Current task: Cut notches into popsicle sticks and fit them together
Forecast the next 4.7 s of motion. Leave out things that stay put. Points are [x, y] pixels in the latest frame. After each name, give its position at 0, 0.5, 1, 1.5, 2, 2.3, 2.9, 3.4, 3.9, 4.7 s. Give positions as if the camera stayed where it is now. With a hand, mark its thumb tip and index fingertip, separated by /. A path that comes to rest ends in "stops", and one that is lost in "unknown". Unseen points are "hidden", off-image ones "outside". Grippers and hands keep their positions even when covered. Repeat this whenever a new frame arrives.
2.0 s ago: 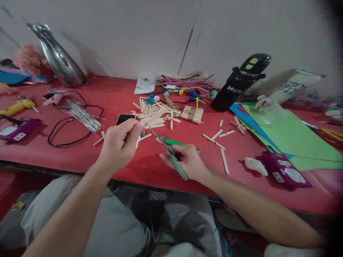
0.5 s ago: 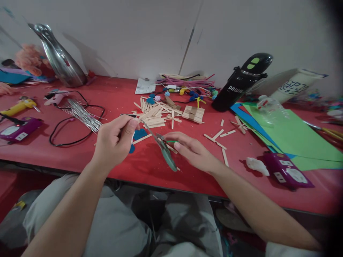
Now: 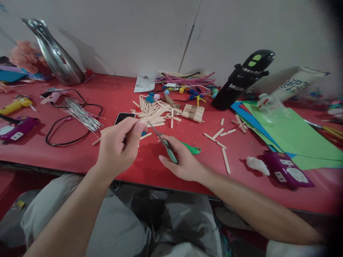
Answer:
right hand: [162, 157]/[158, 139] [166, 153]/[166, 140] [171, 153]/[166, 142] [171, 152]/[167, 143] [170, 150]/[166, 139] [168, 151]/[164, 137] [168, 149]/[164, 135] [170, 157]/[165, 148] [162, 162]/[172, 156] [163, 158]/[176, 157]

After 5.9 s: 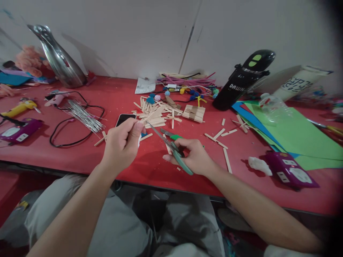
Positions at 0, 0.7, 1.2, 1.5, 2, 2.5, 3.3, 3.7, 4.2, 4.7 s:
gray-green handled scissors: [171, 148] [178, 141] [174, 143] [172, 145] [172, 143] [170, 143] [168, 142] [194, 126] [192, 134] [189, 136]
green utility knife: [177, 138] [177, 138] [177, 138] [177, 138] [177, 138] [177, 138] [177, 138] [177, 138] [177, 138] [181, 143]
wooden popsicle stick: [152, 116] [165, 104] [165, 105] [163, 112] [163, 109] [158, 109] [148, 111] [147, 114] [154, 123] [154, 128]
crumpled white tissue: [139, 141] [146, 145] hidden hidden hidden hidden [134, 136] [133, 137] hidden hidden
left hand: [141, 124]/[143, 135] [171, 148]/[159, 133] [197, 174]/[180, 156] [194, 175]/[173, 159] [189, 171]/[173, 157] [185, 175]/[176, 161] [137, 118]/[138, 129] [137, 120]/[138, 131] [145, 125]/[145, 137] [149, 131]/[146, 141]
right hand: [163, 157]/[176, 156] [167, 151]/[182, 155] [163, 156]/[171, 156] [162, 159]/[169, 159] [163, 156]/[172, 158] [160, 157]/[170, 158] [160, 154]/[172, 153] [191, 136]/[201, 137] [200, 140]/[198, 136] [178, 150]/[184, 142]

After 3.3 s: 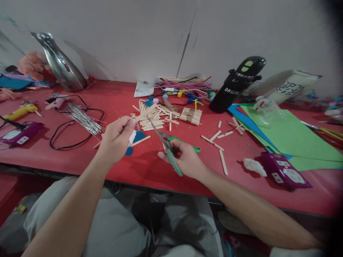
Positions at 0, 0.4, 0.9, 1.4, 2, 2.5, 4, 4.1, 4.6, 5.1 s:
gray-green handled scissors: [165, 144] [189, 128] [189, 137] [186, 138] stops
green utility knife: [178, 141] [178, 141] [178, 141] [176, 145] [174, 157] [172, 157] [169, 161] stops
wooden popsicle stick: [145, 115] [144, 117] [151, 126] [152, 131] [151, 144] stops
left hand: [134, 122]/[136, 132] [135, 123]/[136, 134] [143, 128]/[143, 139] [147, 134]/[144, 144] [144, 148]/[141, 153] stops
right hand: [157, 156]/[169, 155] [188, 138]/[197, 139] [196, 143]/[195, 138] [175, 151]/[181, 144] [178, 154]/[171, 146] [177, 154]/[168, 147] [176, 161]/[166, 151] stops

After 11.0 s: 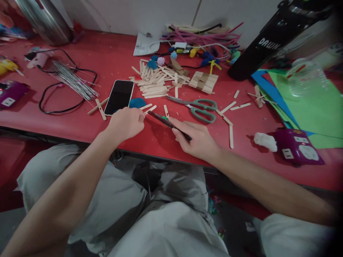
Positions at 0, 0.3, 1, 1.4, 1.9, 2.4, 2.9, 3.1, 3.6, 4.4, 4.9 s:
green utility knife: [169, 124] [170, 124] [169, 124] [168, 125] [168, 124] [169, 125] [182, 109] [178, 114] [175, 112] stops
wooden popsicle stick: [148, 111] [149, 111] [148, 110] [148, 111] [148, 111] [148, 111] [149, 106] [156, 102] [171, 117] [178, 128] [179, 125]
crumpled white tissue: hidden hidden hidden hidden hidden hidden hidden [135, 128] [142, 133] [151, 140] [153, 140]
left hand: [140, 116]/[139, 122] [141, 116]/[139, 121] [140, 116]/[139, 121] [139, 117]/[140, 122] [140, 117]/[140, 122] [140, 117]/[139, 122] [144, 112]/[134, 122] [147, 111]/[138, 126] [159, 122]/[143, 133] [165, 127]/[153, 138] [168, 126]/[153, 138]
right hand: [176, 131]/[167, 119] [176, 131]/[167, 119] [176, 131]/[167, 119] [174, 132]/[167, 121] [175, 131]/[167, 120] [175, 132]/[166, 120] [184, 118]/[180, 102] [179, 120]/[174, 107] [177, 129]/[172, 124] [178, 130]/[175, 133] [178, 129]/[177, 130]

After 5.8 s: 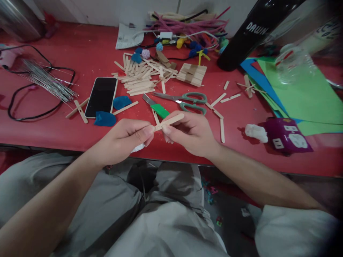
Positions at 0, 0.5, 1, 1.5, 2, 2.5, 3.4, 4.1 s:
wooden popsicle stick: [165, 124] [163, 111] [167, 112] [162, 128] [155, 127] [155, 131] [158, 132] [160, 135]
crumpled white tissue: [138, 148] [148, 138] [149, 142] [142, 147] [138, 153] [139, 149] [143, 153] [142, 155]
left hand: [154, 130]/[143, 148] [155, 120]/[153, 135] [162, 122]/[156, 137] [160, 121]/[157, 144] [159, 141]/[151, 147] [155, 133]/[146, 149] [158, 134]/[145, 147] [159, 140]/[142, 146]
right hand: [163, 130]/[162, 133] [162, 118]/[161, 123] [164, 120]/[163, 124] [163, 131]/[158, 131] [162, 132]/[148, 129] [160, 138]/[153, 132] [162, 137]/[155, 134] [163, 139]/[159, 134]

